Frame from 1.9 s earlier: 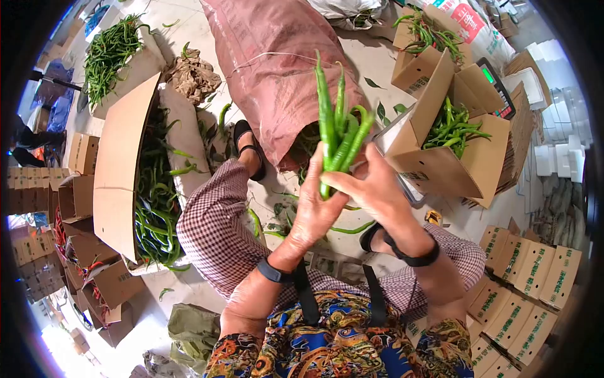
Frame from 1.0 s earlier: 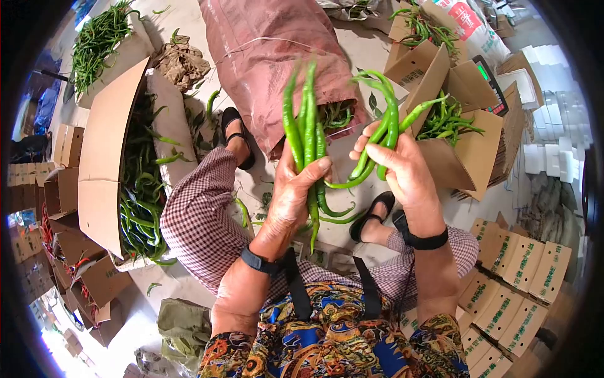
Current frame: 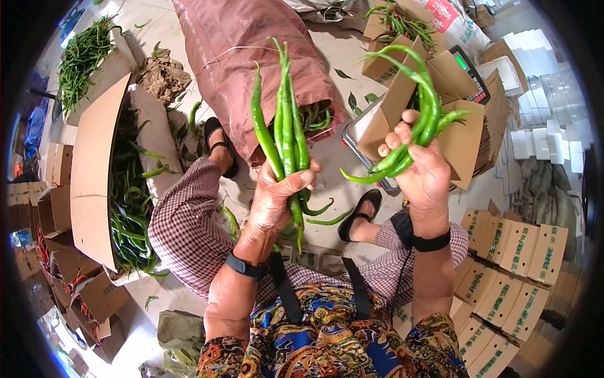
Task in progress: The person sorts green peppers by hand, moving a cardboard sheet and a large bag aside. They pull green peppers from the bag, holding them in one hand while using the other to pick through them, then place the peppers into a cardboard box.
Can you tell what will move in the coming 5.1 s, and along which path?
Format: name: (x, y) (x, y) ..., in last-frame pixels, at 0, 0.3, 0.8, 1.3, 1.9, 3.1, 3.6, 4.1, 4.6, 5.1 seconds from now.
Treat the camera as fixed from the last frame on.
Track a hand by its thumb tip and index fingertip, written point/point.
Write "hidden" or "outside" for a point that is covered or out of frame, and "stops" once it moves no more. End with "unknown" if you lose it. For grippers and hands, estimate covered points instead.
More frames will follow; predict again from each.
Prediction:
bunch of straight green peppers: (285, 140) (282, 140) (278, 141) (296, 131) (312, 134) (284, 150) (338, 156) (362, 138) (385, 144) (397, 148)
bunch of curved green peppers: (422, 118) (429, 123) (405, 122) (453, 111) (433, 104) hidden hidden hidden hidden hidden
right hand: (414, 148)/(400, 111) (396, 171)/(401, 147) (366, 175)/(365, 147) (462, 148)/(472, 105) (443, 113)/(452, 94) (395, 113)/(381, 117) (354, 113)/(342, 122) (349, 143)/(342, 129) (380, 146)/(368, 119) (394, 138)/(384, 118)

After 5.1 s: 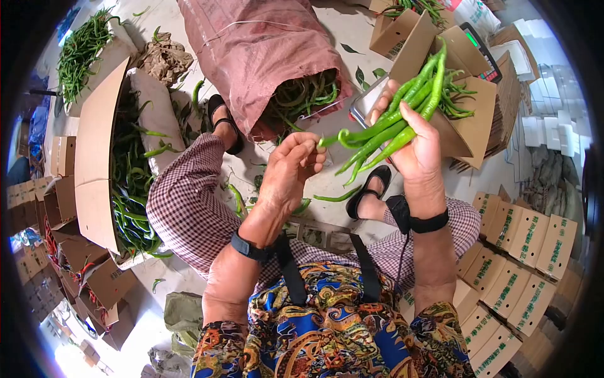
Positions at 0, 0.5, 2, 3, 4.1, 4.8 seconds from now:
flat cardboard sheet: (98, 157) (98, 157) (96, 164) (112, 51) outside outside
bunch of straight green peppers: (406, 115) (425, 127) (374, 166) (355, 156) (390, 140) (464, 129)
left hand: (309, 140)/(317, 140) (371, 175)/(371, 154) (103, 235)/(104, 231) (102, 94)/(99, 100) (358, 178)/(355, 162) (358, 162)/(365, 165)
right hand: (402, 105)/(391, 85) (426, 119)/(425, 101) (362, 153)/(351, 135) (343, 133)/(334, 121) (397, 144)/(379, 101) (485, 104)/(468, 92)

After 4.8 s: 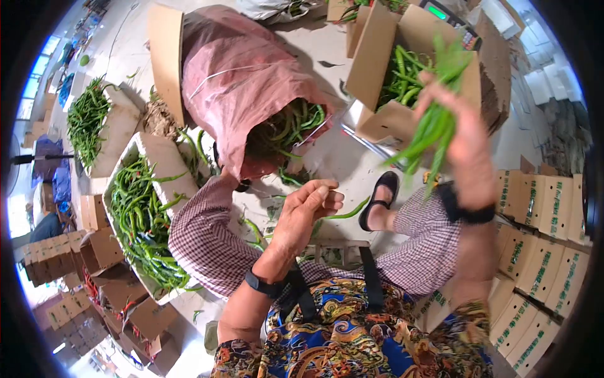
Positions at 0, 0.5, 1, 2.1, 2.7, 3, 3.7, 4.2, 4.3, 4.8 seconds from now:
bunch of straight green peppers: (436, 118) (408, 80) hidden hidden hidden hidden hidden hidden hidden hidden
tangled bunch of green peppers: hidden hidden hidden (294, 143) (288, 135) (295, 160) (280, 167) (254, 171) (252, 174) (266, 192)
slender green pepper: hidden hidden hidden hidden hidden hidden (329, 164) (469, 89) (473, 72) hidden
pair of long green peppers: hidden hidden hidden hidden hidden hidden hidden (297, 98) (301, 96) (328, 113)
left hand: (323, 188)/(335, 187) (269, 135)/(271, 133) (279, 127)/(275, 126) (294, 123)/(282, 117) (296, 127)/(287, 121) (285, 158)/(288, 149) (248, 180)/(278, 162) (216, 186)/(243, 168) (215, 188)/(243, 171) (239, 194)/(279, 187)
right hand: (439, 85)/(420, 78) (316, 147)/(308, 147) (299, 115)/(301, 102) (294, 151)/(293, 134) (309, 123)/(310, 108) (321, 128)/(320, 120) (356, 189)/(349, 172) (471, 103)/(458, 97) (467, 76)/(464, 68) (297, 142)/(287, 122)

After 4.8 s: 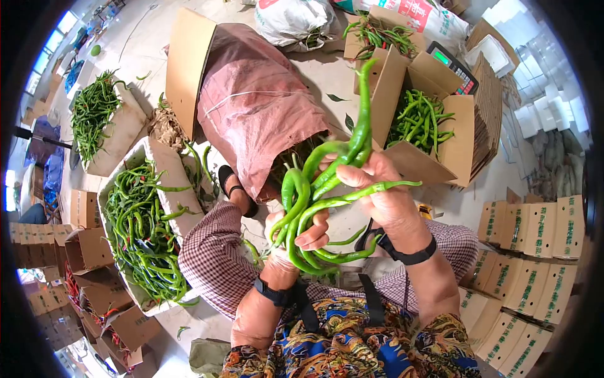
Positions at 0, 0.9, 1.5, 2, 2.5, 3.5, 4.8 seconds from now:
tangled bunch of green peppers: (304, 210) (312, 213) (302, 211) (310, 206) (311, 205) (300, 198) (311, 203)
pair of long green peppers: (357, 146) (405, 122) (471, 116) (487, 123) (429, 116) hidden hidden
few curved green peppers: hidden hidden hidden hidden hidden (317, 223) (441, 144)
left hand: (276, 210)/(317, 206) (299, 222)/(323, 210) (282, 215)/(307, 202) (290, 204)/(309, 186) (295, 202)/(313, 184) (300, 187)/(317, 176) (308, 198)/(324, 175)
right hand: (345, 168)/(332, 151) (397, 136)/(389, 121) (481, 117)/(478, 98) (491, 121)/(485, 106) (462, 97)/(461, 93) (317, 250)/(331, 198) (449, 159)/(436, 141)

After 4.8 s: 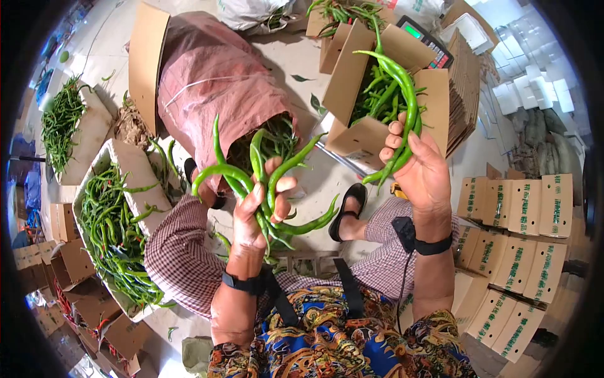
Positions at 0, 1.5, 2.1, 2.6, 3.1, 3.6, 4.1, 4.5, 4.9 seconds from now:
tangled bunch of green peppers: (262, 194) (255, 185) (294, 197) (266, 188) (228, 191) (234, 205) (254, 190) (309, 178) (377, 138)
few curved green peppers: (408, 118) (371, 100) hidden hidden hidden hidden hidden hidden hidden
pair of curved green peppers: hidden (344, 137) (343, 137) (450, 64) (383, 110) hidden hidden hidden hidden
left hand: (256, 189)/(276, 161) (271, 184)/(285, 174) (297, 211)/(301, 187) (272, 185)/(284, 174) (225, 176)/(249, 160) (219, 182)/(243, 163) (262, 185)/(258, 169) (294, 210)/(292, 189) (232, 196)/(238, 184)
right hand: (417, 135)/(401, 114) (356, 143)/(334, 148) (340, 151)/(328, 146) (436, 80)/(433, 70) (382, 158)/(386, 146) (302, 219)/(294, 213) (325, 190)/(321, 186) (315, 166)/(309, 159) (407, 126)/(395, 117)

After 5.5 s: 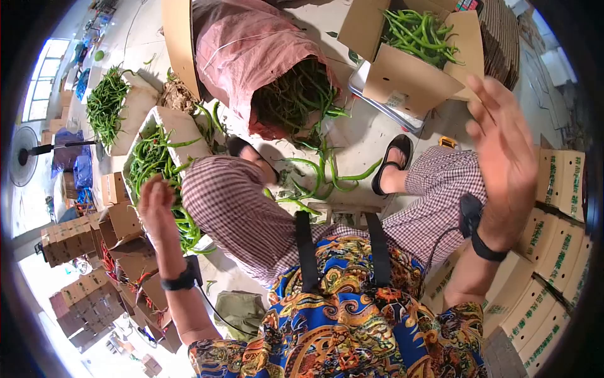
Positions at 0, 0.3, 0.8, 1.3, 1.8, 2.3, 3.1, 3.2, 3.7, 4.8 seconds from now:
long arched green pepper: (315, 170) (308, 169) (304, 169) (205, 167) (301, 129) (452, 92) hidden hidden hidden hidden
left hand: (160, 184)/(163, 175) (274, 194)/(277, 188) (311, 195)/(307, 190) (207, 215)/(220, 204) (256, 201)/(265, 179) (243, 164)/(249, 152) (305, 180)/(293, 180) (303, 182)/(292, 183) (274, 196)/(275, 199) (283, 106)/(274, 89)
right hand: (506, 107)/(485, 78) (497, 146)/(483, 133) (452, 128)/(444, 126) (389, 143)/(379, 140) (275, 164)/(272, 131) (430, 65)/(409, 49) (395, 94)/(388, 91) (369, 107)/(365, 108) (366, 157)/(367, 136) (346, 162)/(345, 162)

